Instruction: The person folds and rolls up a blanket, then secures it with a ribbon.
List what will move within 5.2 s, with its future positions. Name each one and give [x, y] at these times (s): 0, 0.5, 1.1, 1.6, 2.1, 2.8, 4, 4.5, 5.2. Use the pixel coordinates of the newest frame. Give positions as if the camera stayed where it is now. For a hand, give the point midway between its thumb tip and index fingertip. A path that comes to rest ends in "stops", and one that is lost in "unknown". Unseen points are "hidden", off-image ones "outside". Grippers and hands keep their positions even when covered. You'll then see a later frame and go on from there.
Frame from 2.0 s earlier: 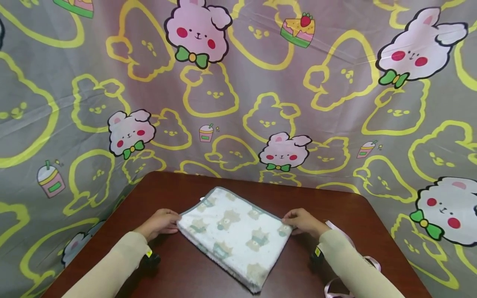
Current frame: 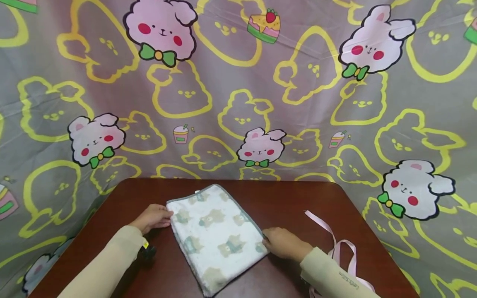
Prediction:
white bear-patterned blanket: [215, 235] [218, 232] [220, 231] [223, 230] stops
left hand: [171, 215] [179, 204] [183, 207] [187, 205] [192, 201] [188, 203] [196, 272] [193, 270] [188, 266]
right hand: [264, 241] [264, 245] [260, 237] [259, 247] [259, 255] [259, 239] [252, 259] [255, 263] [255, 266]

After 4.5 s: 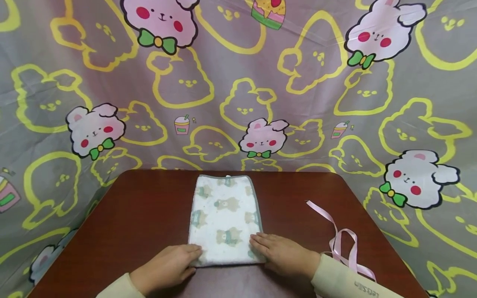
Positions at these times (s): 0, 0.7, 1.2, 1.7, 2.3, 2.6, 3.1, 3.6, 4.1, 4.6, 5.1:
left hand: [198, 260] [192, 256] [191, 256] [190, 253] [191, 248] [192, 245] [195, 234] [196, 226] [197, 228] [198, 223] [198, 227]
right hand: [258, 253] [259, 256] [259, 258] [261, 253] [259, 244] [259, 240] [259, 232] [258, 227] [257, 225] stops

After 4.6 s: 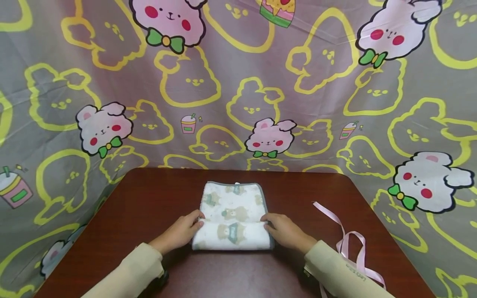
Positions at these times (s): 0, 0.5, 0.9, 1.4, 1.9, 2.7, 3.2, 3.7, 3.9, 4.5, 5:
left hand: [204, 222] [204, 226] [204, 226] [209, 226] [225, 238] [214, 240] [207, 239] [215, 240] [213, 241] [206, 239] [209, 241]
right hand: [262, 224] [261, 224] [262, 225] [258, 226] [248, 236] [259, 238] [261, 239] [256, 242] [257, 242] [261, 238] [260, 239]

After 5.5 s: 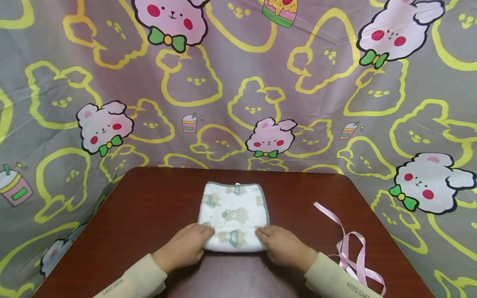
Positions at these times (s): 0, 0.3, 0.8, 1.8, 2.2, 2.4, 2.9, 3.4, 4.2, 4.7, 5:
left hand: [207, 241] [207, 239] [207, 240] [207, 227] [208, 229] [208, 225] [227, 231] [232, 234] [227, 240] [220, 239] [215, 238]
right hand: [262, 239] [263, 240] [265, 238] [264, 224] [265, 224] [264, 222] [256, 226] [249, 233] [256, 239] [258, 240] [262, 239]

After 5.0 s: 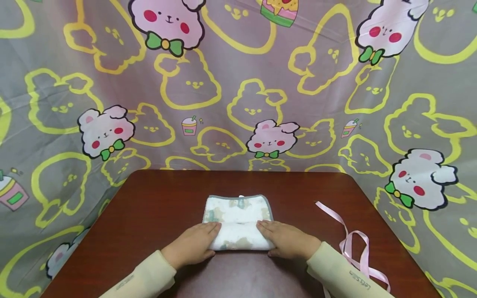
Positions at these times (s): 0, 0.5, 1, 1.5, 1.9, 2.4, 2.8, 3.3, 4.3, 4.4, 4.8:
white bear-patterned blanket: [238, 223] [238, 223] [239, 223] [238, 225] [238, 226] [238, 225] [239, 229] stops
left hand: [216, 239] [209, 236] [209, 237] [209, 236] [208, 234] [207, 224] [207, 222] [207, 222] [214, 219] [221, 223] [234, 231]
right hand: [263, 240] [266, 237] [267, 238] [266, 234] [267, 232] [268, 224] [267, 220] [267, 217] [266, 215] [261, 217] [245, 231]

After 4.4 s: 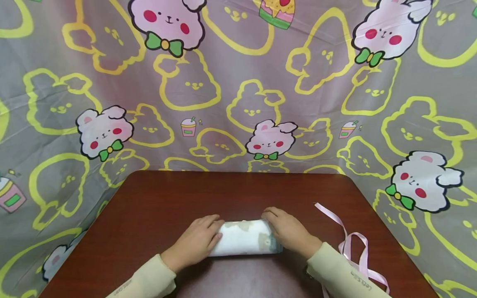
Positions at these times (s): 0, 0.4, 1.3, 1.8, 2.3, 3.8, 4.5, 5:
white bear-patterned blanket: [240, 238] [240, 237] [240, 236] [239, 236] [240, 235] [237, 227] [235, 224] [233, 224]
left hand: [222, 228] [235, 236] [220, 237] [213, 236] [201, 229] [208, 208] [218, 196] [225, 212]
right hand: [263, 221] [246, 236] [254, 238] [255, 239] [257, 220] [256, 231] [247, 237] [242, 239]

